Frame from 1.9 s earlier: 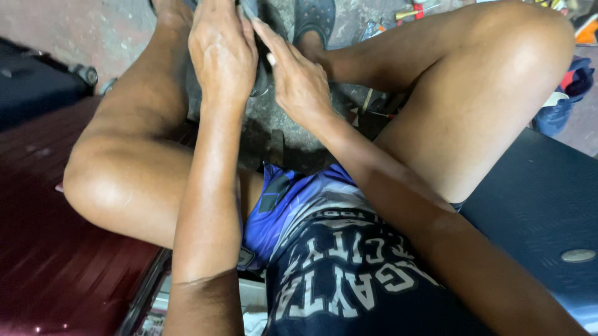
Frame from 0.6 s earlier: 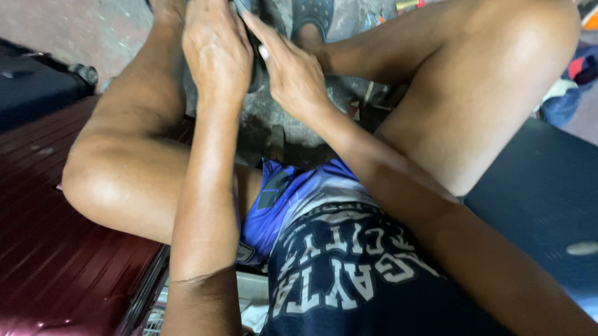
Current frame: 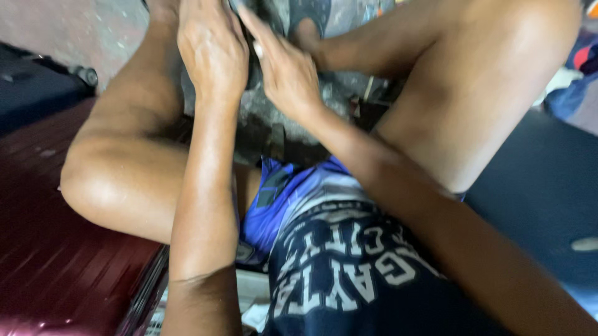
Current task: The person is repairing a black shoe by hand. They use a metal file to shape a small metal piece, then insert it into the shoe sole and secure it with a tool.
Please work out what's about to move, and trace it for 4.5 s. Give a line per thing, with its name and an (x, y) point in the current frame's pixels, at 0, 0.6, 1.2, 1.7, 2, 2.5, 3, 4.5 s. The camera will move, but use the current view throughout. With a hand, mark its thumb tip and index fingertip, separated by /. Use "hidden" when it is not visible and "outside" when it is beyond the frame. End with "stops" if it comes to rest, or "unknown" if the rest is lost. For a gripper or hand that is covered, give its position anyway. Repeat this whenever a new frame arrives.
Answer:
metal file: (235, 5) (238, 3) (229, 4) (269, 0) outside (299, 9) (304, 14) (279, 2)
small metal pin with black head: hidden hidden hidden outside (262, 20) (258, 67) (259, 82) (252, 41)
left hand: (225, 5)/(222, 3) (222, 3)/outside (225, 2)/outside (222, 7)/(216, 6) (261, 30)/(250, 31) (265, 74)/(239, 71) (261, 83)/(235, 80) (247, 53)/(233, 42)
right hand: (258, 40)/(245, 1) (266, 49)/(253, 8) (252, 43)/(238, 1) (285, 5)/outside (292, 26)/(286, 23) (288, 65)/(278, 63) (294, 67)/(279, 69) (273, 34)/(268, 33)

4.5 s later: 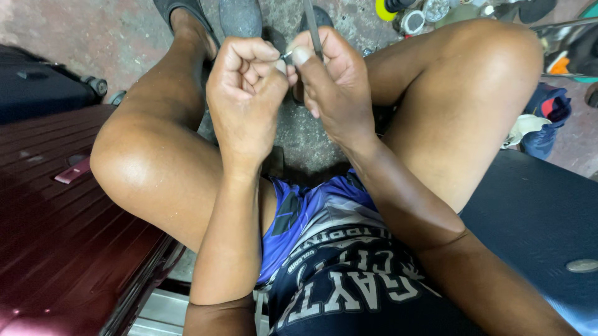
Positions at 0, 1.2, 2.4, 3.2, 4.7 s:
metal file: (312, 26) (262, 36) (278, 36) (248, 10) (256, 29)
small metal pin with black head: (285, 57) (249, 25) (252, 25) (247, 23) (249, 33)
left hand: (279, 67)/(270, 56) (245, 29)/(242, 31) (246, 26)/(245, 26) (245, 28)/(241, 31) (246, 32)/(244, 28)
right hand: (304, 52)/(299, 52) (273, 64)/(271, 29) (283, 58)/(282, 25) (269, 65)/(263, 30) (278, 76)/(273, 40)

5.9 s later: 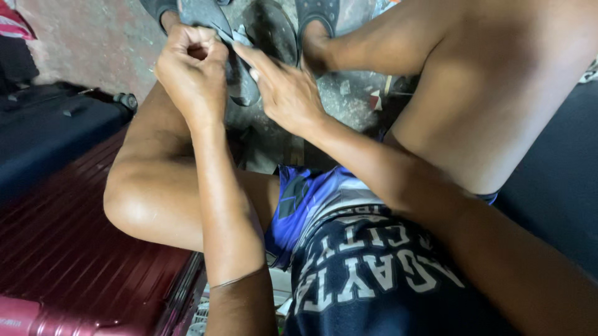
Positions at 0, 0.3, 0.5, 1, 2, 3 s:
metal file: (227, 38) (230, 45) (209, 26) (226, 19) (254, 10) (264, 78)
small metal pin with black head: (217, 35) (221, 39) (219, 37) (214, 32) hidden (240, 132)
left hand: (212, 40)/(208, 40) (214, 40)/(210, 44) (214, 40)/(209, 44) (209, 38)/(205, 38) (204, 39)/(197, 37) (250, 136)/(215, 148)
right hand: (251, 68)/(229, 33) (248, 67)/(228, 33) (252, 68)/(231, 37) (248, 45)/(231, 14) (253, 22)/(243, 15) (256, 116)/(251, 107)

